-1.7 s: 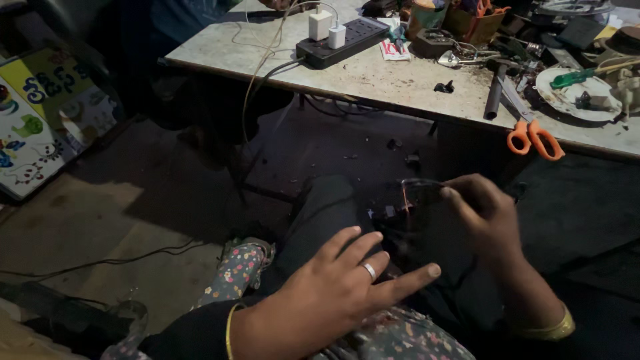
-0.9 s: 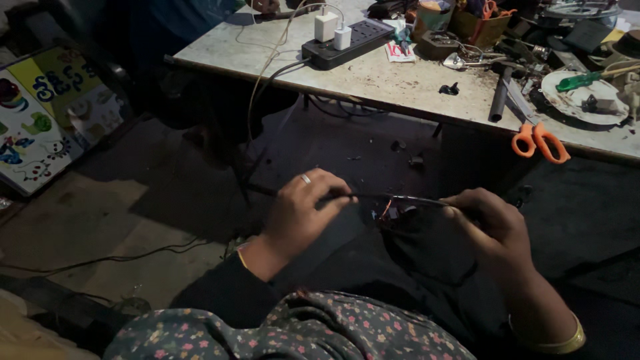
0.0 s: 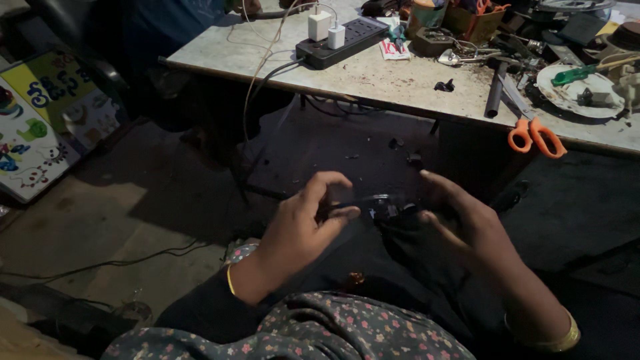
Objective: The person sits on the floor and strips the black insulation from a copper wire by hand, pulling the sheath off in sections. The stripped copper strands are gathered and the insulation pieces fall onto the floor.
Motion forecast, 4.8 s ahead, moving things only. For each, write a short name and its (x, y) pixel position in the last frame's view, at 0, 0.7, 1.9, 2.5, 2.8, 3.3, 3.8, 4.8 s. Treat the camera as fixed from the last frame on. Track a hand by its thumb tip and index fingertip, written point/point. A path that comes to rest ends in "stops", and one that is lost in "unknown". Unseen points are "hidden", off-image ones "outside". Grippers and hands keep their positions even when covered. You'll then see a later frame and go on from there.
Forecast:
black insulated cable: (385, 199) (394, 220) (387, 218) (384, 222) (384, 225) (384, 229) (385, 230) (392, 238)
tangle of copper wire: (356, 279) (338, 325) stops
left hand: (353, 214)/(342, 187) (356, 236)/(345, 234) (357, 214)/(353, 223) (374, 232)/(356, 222) (375, 235)/(359, 221) (372, 236)/(367, 225) (375, 235)/(370, 225) (371, 255)/(378, 241)
right hand: (425, 222)/(425, 179) (437, 216)/(428, 199) (423, 227)/(422, 209) (415, 235)/(405, 207) (404, 243)/(402, 218) (398, 245)/(398, 227) (402, 240)/(405, 228) (414, 226)/(405, 236)

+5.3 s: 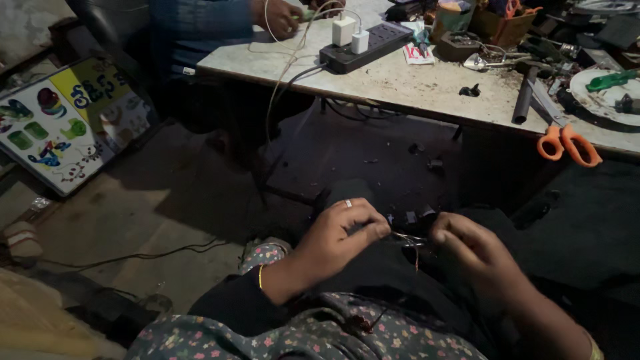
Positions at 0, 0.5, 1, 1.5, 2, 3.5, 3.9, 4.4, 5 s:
black insulated cable: (410, 239) (411, 238) (429, 222) (427, 218) (417, 212) (399, 222) (408, 221) (385, 149) (397, 140)
tangle of copper wire: (359, 324) (359, 324) (393, 310) (380, 302) (368, 294) (358, 321) (358, 321) (346, 251) (340, 264)
left hand: (385, 230)/(384, 230) (380, 242)/(386, 239) (394, 258)/(382, 232) (397, 252)/(383, 230) (366, 214)/(367, 208) (359, 211)/(346, 238) (375, 229)/(389, 221) (335, 180)/(348, 172) (346, 183)/(357, 176)
right hand: (439, 235)/(433, 243) (439, 234)/(442, 229) (474, 215)/(469, 221) (475, 213)/(468, 218) (457, 218)/(464, 215) (448, 234)/(447, 217) (450, 231)/(440, 210) (384, 282)/(385, 225) (364, 275)/(375, 225)

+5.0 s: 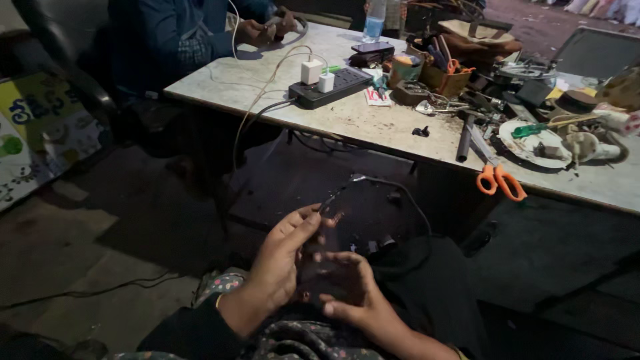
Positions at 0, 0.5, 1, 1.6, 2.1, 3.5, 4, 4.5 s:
black insulated cable: (358, 178) (327, 162) (265, 164) (334, 175) (359, 189) (356, 221) (379, 229) (354, 203)
tangle of copper wire: (305, 296) (330, 295) hidden hidden (362, 248) (367, 259) (372, 276) (362, 267)
left hand: (312, 216)/(322, 210) (299, 205)/(305, 199) (254, 180)/(260, 179) (327, 227)/(334, 214) (350, 244)/(353, 235) (356, 273)/(356, 256) (365, 278)/(364, 265) (350, 260)/(349, 251)
right hand: (327, 307)/(337, 257) (340, 286)/(330, 277) (418, 238)/(395, 242) (395, 258)/(382, 237) (409, 269)/(405, 228) (382, 285)/(374, 259) (374, 284)/(381, 258) (374, 288)/(365, 271)

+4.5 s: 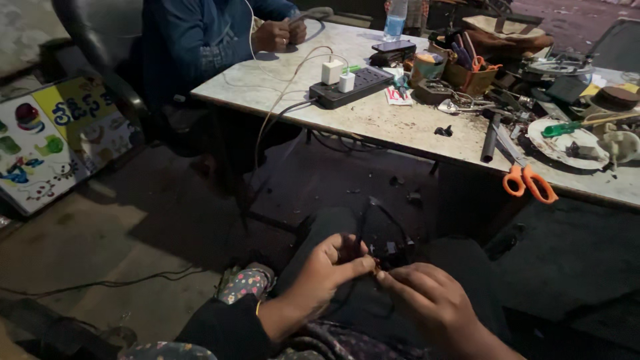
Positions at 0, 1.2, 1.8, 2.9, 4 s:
black insulated cable: (371, 203) (379, 212) (397, 217) (389, 257) (391, 255)
tangle of copper wire: (378, 268) hidden hidden hidden (402, 235)
left hand: (367, 260)/(365, 251) (367, 260)/(372, 254) (368, 260)/(369, 241) (377, 276)/(381, 258) (365, 283)/(359, 262)
right hand: (391, 290)/(381, 273) (385, 282)/(374, 252) (389, 283)/(377, 253) (405, 266)/(401, 246) (428, 259)/(426, 242)

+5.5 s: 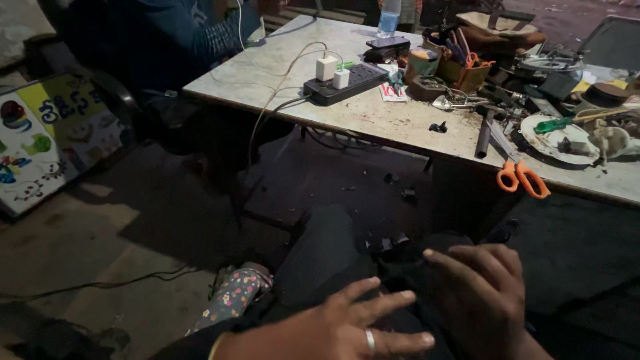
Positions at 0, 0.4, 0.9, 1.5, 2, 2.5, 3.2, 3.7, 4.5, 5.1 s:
black insulated cable: (405, 263) (416, 246) (419, 243) (425, 239) (417, 249) (418, 245) (416, 263) (398, 279) (417, 230) (403, 205)
tangle of copper wire: hidden (420, 301) (439, 285) (489, 253) (475, 232) (458, 218) (426, 239) (406, 256) (384, 291) (361, 258)
left hand: outside/(425, 347) (369, 290)/(365, 253) (356, 263)/(351, 256) (351, 269)/(346, 260) (338, 243)/(335, 276) (349, 262)/(357, 231) (347, 272)/(355, 282) (372, 289)/(373, 285) (347, 239)/(362, 255) (349, 239)/(358, 235)
right hand: (435, 268)/(434, 252) (458, 248)/(462, 233) (476, 240)/(480, 237) (490, 242)/(506, 237) (489, 247)/(500, 245) (482, 244)/(490, 243) (469, 248)/(476, 244) (424, 255)/(408, 250) (394, 290)/(379, 279) (366, 258)/(362, 249)

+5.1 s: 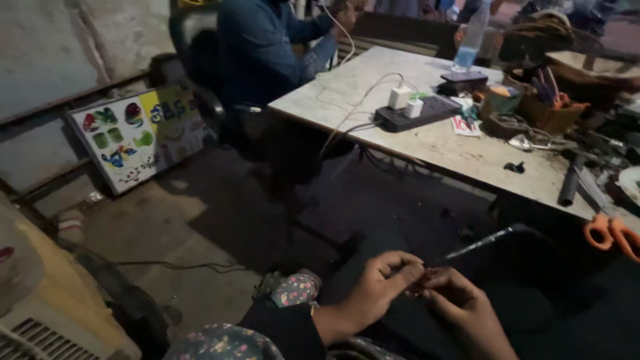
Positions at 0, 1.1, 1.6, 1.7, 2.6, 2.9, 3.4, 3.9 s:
black insulated cable: (478, 244) (468, 242) (438, 282) (442, 280) (441, 270) (440, 262) stops
tangle of copper wire: (420, 290) (418, 277) (420, 302) (424, 303) (453, 294) (456, 296) (470, 300) (472, 287)
left hand: (415, 267)/(424, 265) (410, 261)/(421, 264) (423, 282)/(423, 281) (426, 285)/(428, 274) (384, 255)/(385, 275) (394, 256)/(393, 264) (395, 266)/(391, 260) (397, 265)/(396, 254)
right hand: (426, 291)/(423, 281) (421, 288)/(424, 273) (461, 295)/(453, 272) (465, 294)/(461, 272) (485, 280)/(497, 286) (478, 292)/(488, 283) (481, 289)/(496, 286) (485, 292)/(488, 281)

